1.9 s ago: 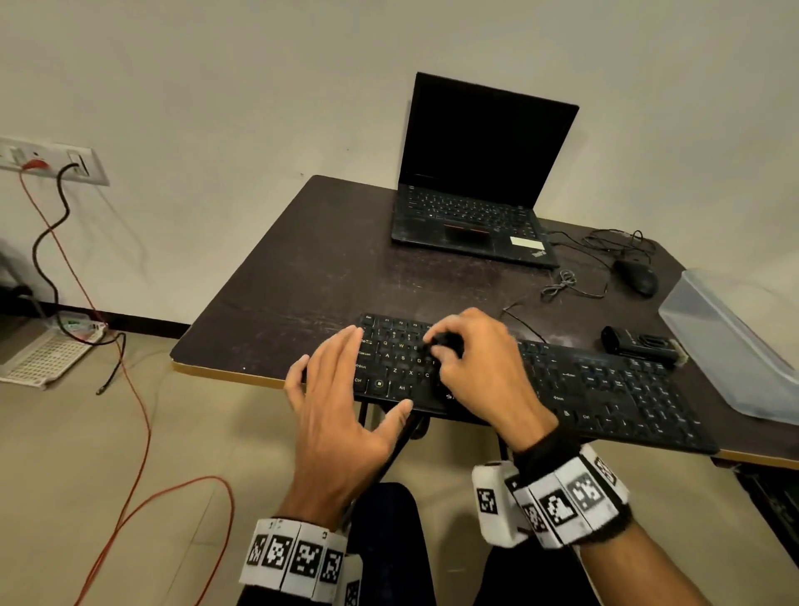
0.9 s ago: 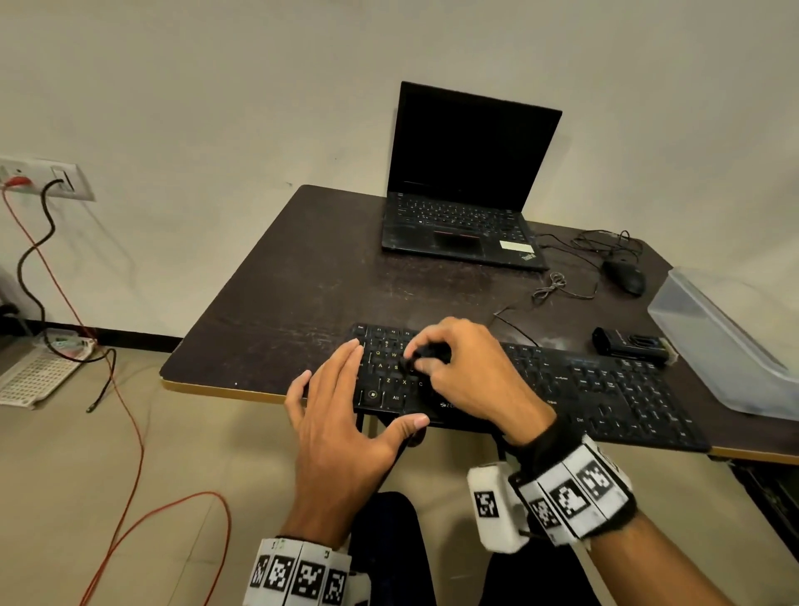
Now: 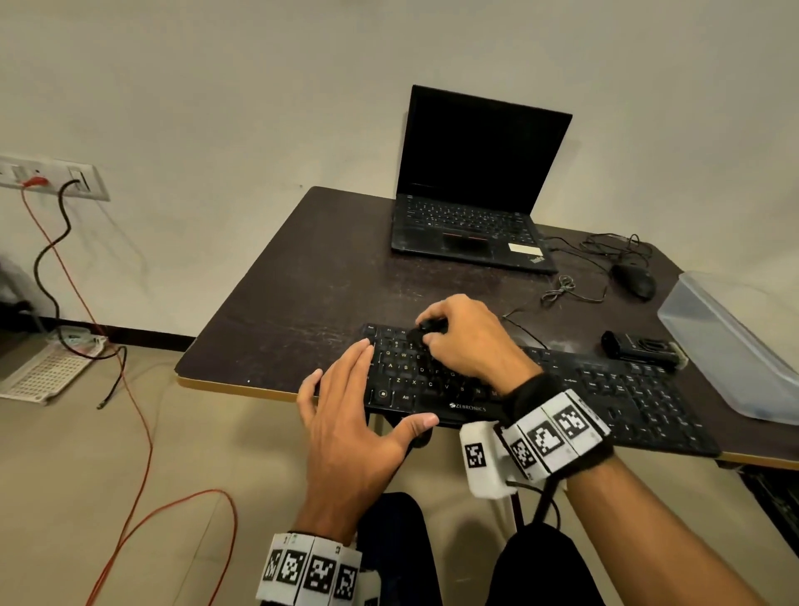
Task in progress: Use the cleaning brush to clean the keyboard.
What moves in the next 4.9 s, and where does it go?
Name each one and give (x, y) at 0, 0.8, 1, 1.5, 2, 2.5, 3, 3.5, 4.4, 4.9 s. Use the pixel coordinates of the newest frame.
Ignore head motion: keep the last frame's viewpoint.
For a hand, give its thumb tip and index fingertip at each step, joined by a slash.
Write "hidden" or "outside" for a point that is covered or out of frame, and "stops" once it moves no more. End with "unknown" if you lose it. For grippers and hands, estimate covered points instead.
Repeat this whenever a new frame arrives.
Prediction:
small black cleaning brush: (431, 331) (466, 390) (454, 397) (488, 391) (493, 395) (469, 385) (463, 355) (462, 357) (453, 338) (454, 344)
right hand: (429, 336)/(410, 325) (449, 395)/(445, 385) (435, 400)/(431, 394) (469, 392)/(461, 387) (473, 393)/(466, 387) (455, 388)/(447, 383) (448, 357)/(441, 351) (447, 358)/(439, 353) (447, 343)/(432, 339) (451, 348)/(430, 338)

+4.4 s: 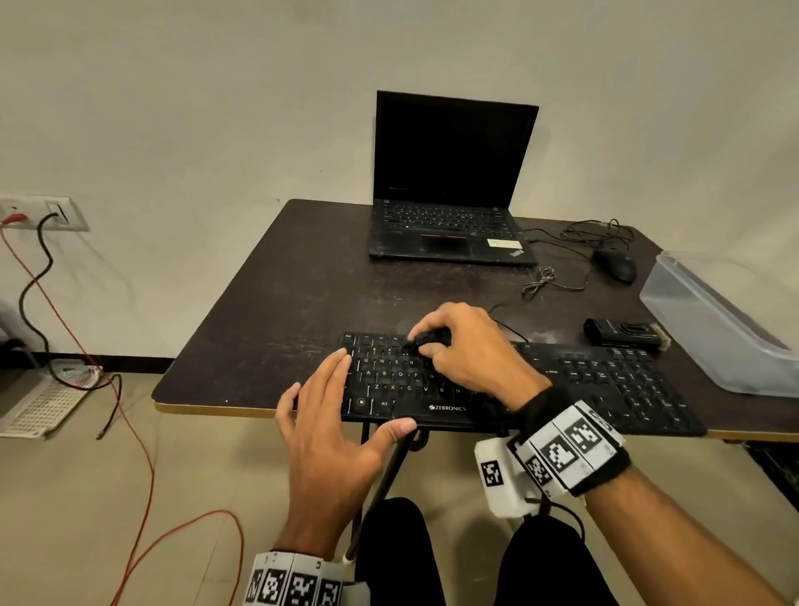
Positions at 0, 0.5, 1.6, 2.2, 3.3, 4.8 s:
small black cleaning brush: (429, 340) (430, 346) (463, 411) (479, 403) (480, 409) (484, 354)
left hand: (409, 414)/(350, 356) (408, 416)/(348, 357) (410, 415)/(353, 358) (416, 425)/(425, 405) stops
right hand: (424, 346)/(408, 343) (428, 350)/(406, 342) (446, 423)/(440, 404) (456, 403)/(465, 391) (484, 419)/(466, 407) (469, 357)/(465, 350)

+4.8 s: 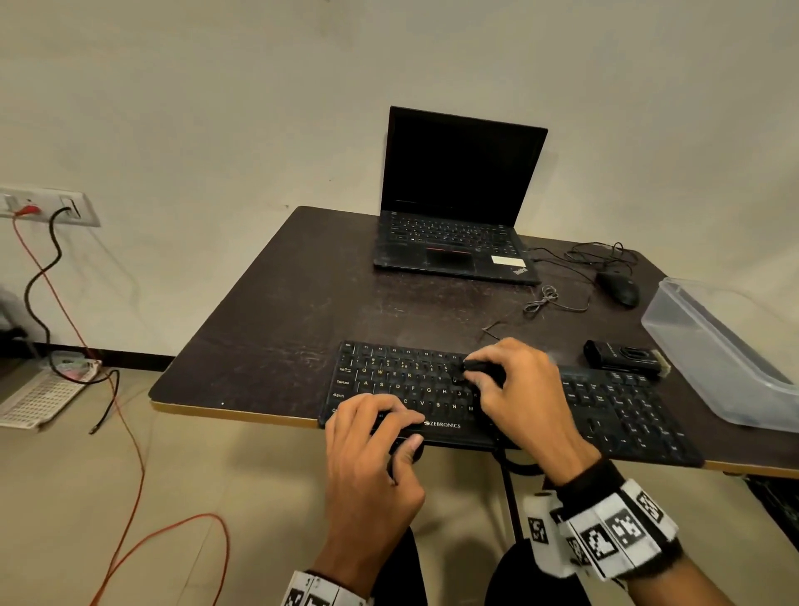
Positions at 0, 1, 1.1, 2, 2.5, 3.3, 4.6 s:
small black cleaning brush: (482, 371) (449, 362) (461, 364) (516, 410) (522, 419) (488, 392) (507, 360)
right hand: (467, 374)/(463, 366) (445, 363)/(428, 358) (460, 365)/(442, 358) (504, 419)/(502, 409) (513, 429)/(508, 419) (476, 395)/(468, 388) (517, 364)/(496, 353)

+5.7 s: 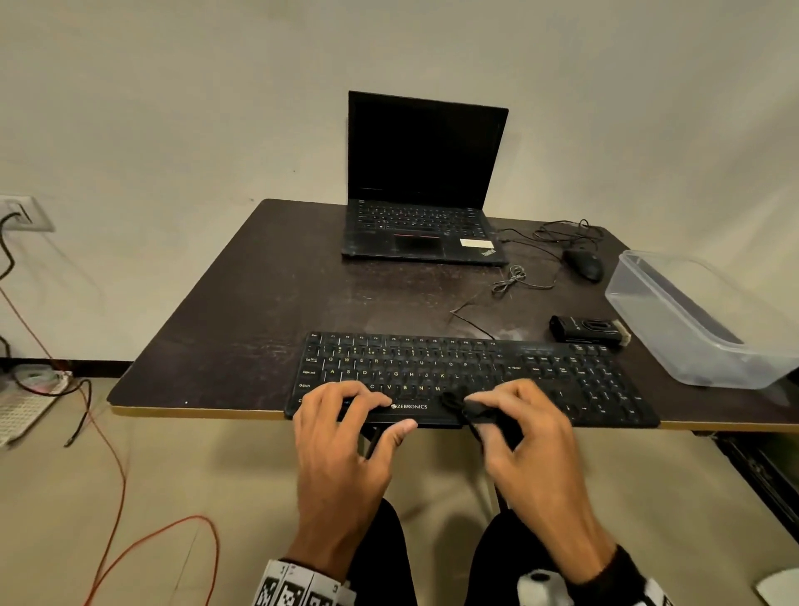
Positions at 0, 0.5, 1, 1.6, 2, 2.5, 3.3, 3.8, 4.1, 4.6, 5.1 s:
small black cleaning brush: (474, 410) (507, 393) (517, 383) (497, 352) (479, 345) (499, 338) (494, 358) (498, 365) (504, 366) (498, 410) (548, 394)
right hand: (480, 423)/(469, 407) (508, 409)/(502, 391) (521, 394)/(518, 380) (500, 358)/(490, 345) (491, 354)/(471, 335) (503, 342)/(489, 332) (504, 387)/(480, 349) (499, 374)/(489, 365) (503, 377)/(494, 367) (505, 429)/(490, 413) (561, 409)/(546, 390)

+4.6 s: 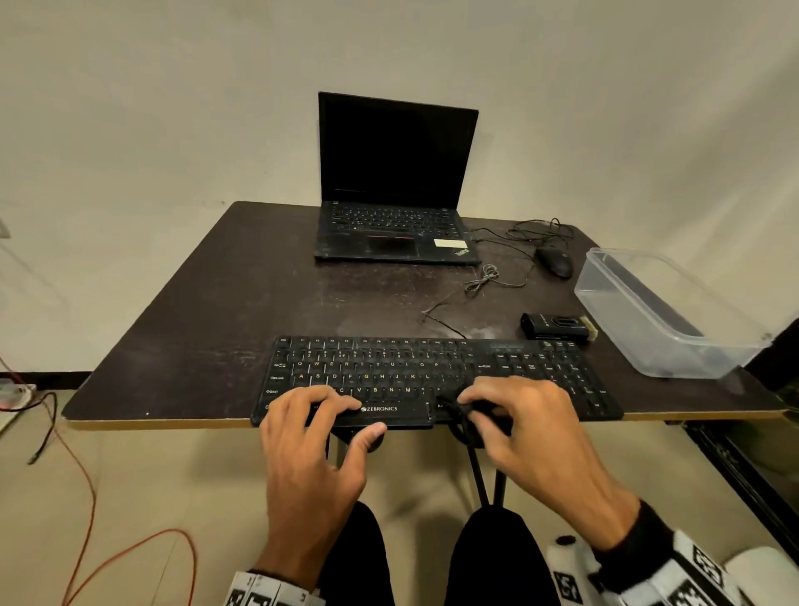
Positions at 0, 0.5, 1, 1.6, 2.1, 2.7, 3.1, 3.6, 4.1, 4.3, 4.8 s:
small black cleaning brush: (467, 409) (516, 390) (476, 394) (490, 350) (480, 337) (473, 343) (497, 340) (466, 343) (503, 338) (494, 348) (492, 352)
black full-size keyboard: (436, 380) (437, 381) (436, 382) (436, 381) (435, 381) (422, 380) stops
left hand: (378, 427)/(357, 412) (377, 428)/(357, 411) (377, 429)/(355, 410) (378, 429)/(356, 411) (379, 429)/(358, 413) (361, 424)/(338, 410) (390, 437)/(373, 404) (387, 432)/(375, 405) stops
right hand: (474, 427)/(459, 412) (529, 405)/(514, 387) (484, 408)/(464, 396) (497, 360)/(475, 349) (496, 344)/(472, 332) (487, 349)/(464, 342) (512, 348)/(487, 338) (486, 353)/(458, 345) (522, 348)/(494, 342) (515, 351)/(490, 347) (499, 363)/(487, 330)

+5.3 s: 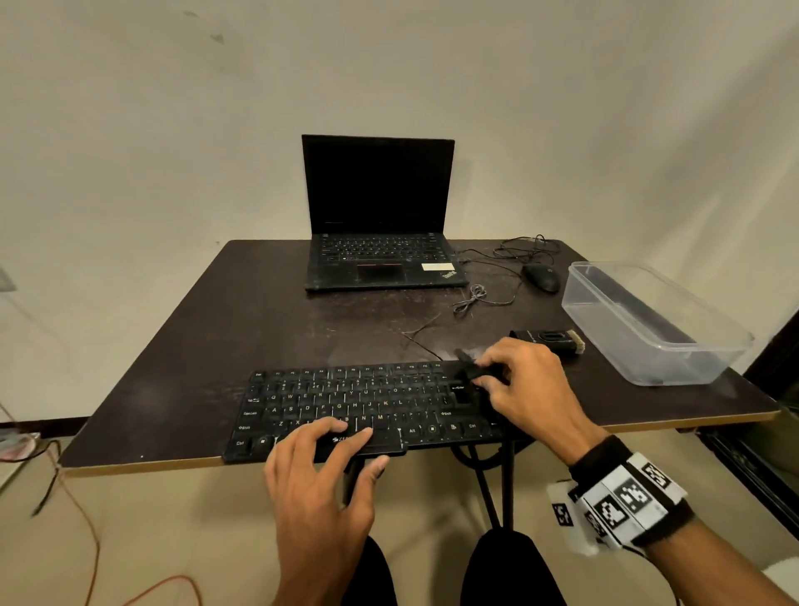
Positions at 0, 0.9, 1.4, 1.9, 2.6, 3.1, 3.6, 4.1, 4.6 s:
small black cleaning brush: (479, 370) (490, 383) (500, 385) (488, 407) (524, 396) (489, 420) (522, 399) (529, 394) (492, 389)
right hand: (474, 381)/(474, 372) (487, 401)/(485, 399) (495, 405)/(498, 407) (488, 424)/(487, 418) (519, 420)/(518, 419) (497, 437)/(493, 427) (517, 424)/(519, 422) (530, 408)/(532, 410) (498, 397)/(498, 394)

